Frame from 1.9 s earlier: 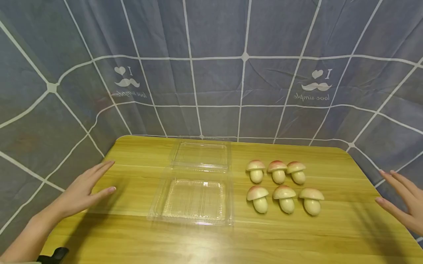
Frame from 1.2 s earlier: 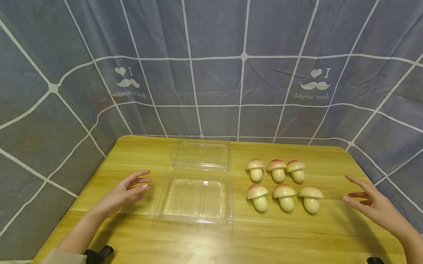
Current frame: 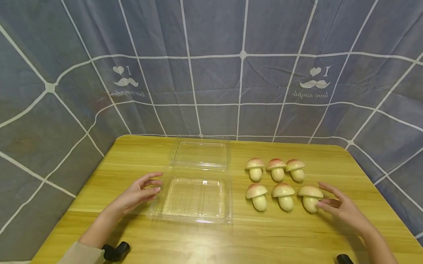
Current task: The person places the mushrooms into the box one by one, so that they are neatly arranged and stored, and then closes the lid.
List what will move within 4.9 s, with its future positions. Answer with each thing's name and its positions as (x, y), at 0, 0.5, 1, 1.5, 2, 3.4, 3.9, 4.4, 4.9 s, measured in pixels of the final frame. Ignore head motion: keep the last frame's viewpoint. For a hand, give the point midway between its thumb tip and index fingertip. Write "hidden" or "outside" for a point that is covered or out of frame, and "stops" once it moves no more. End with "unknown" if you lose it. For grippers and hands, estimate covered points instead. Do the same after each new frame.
pale yellow toy mushroom: (310, 198) (310, 198) (310, 198) (310, 198) (310, 198) (312, 192) (308, 187) (295, 182) (284, 177)
right hand: (317, 193) (313, 193) (310, 193) (310, 193) (311, 193) (313, 186) (308, 182) (295, 177) (285, 173)

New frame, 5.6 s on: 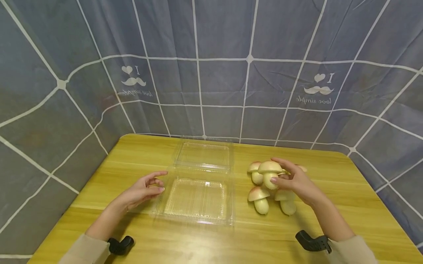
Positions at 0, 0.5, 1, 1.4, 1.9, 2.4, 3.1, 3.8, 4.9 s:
pale yellow toy mushroom: (270, 174) (259, 172) (247, 171) (236, 172) (220, 175) (204, 178) (189, 183) (184, 185) (182, 184)
right hand: (270, 169) (258, 168) (246, 167) (234, 168) (218, 171) (201, 174) (187, 180) (182, 182) (179, 182)

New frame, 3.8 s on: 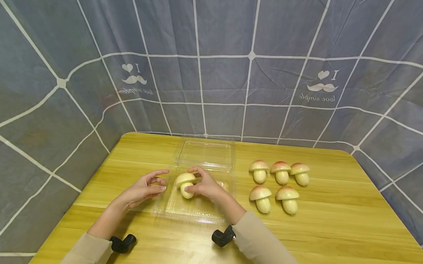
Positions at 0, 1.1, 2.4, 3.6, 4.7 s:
right hand: (184, 181) (180, 180) (180, 179) (182, 177) (194, 179)

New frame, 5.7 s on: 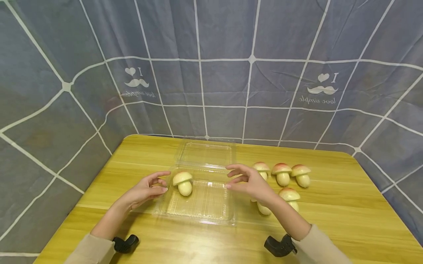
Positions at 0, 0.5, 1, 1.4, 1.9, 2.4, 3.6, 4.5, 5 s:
right hand: (224, 177) (249, 177) (272, 178) (289, 182) (299, 186) (301, 192) (292, 197) (291, 196) (294, 194)

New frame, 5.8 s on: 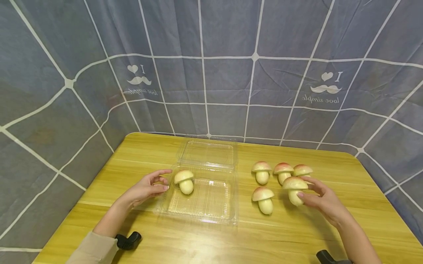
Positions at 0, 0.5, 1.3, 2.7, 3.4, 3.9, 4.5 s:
toy mushroom with pink-tinged cap: (295, 189) (290, 186) (274, 181) (244, 178) (232, 178) (224, 180) (213, 181)
right hand: (298, 187) (292, 182) (276, 177) (244, 174) (231, 174) (223, 175) (213, 177)

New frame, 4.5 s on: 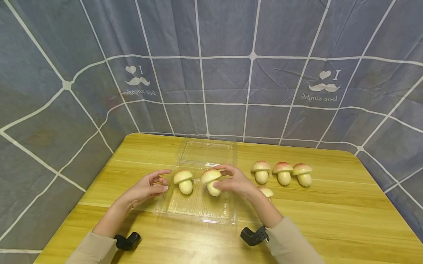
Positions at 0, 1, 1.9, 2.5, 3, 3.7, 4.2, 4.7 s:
toy mushroom with pink-tinged cap: (212, 181) (204, 184) stops
right hand: (212, 177) (202, 180) (203, 180) (202, 179) (202, 179) (209, 174) (221, 172) (243, 171)

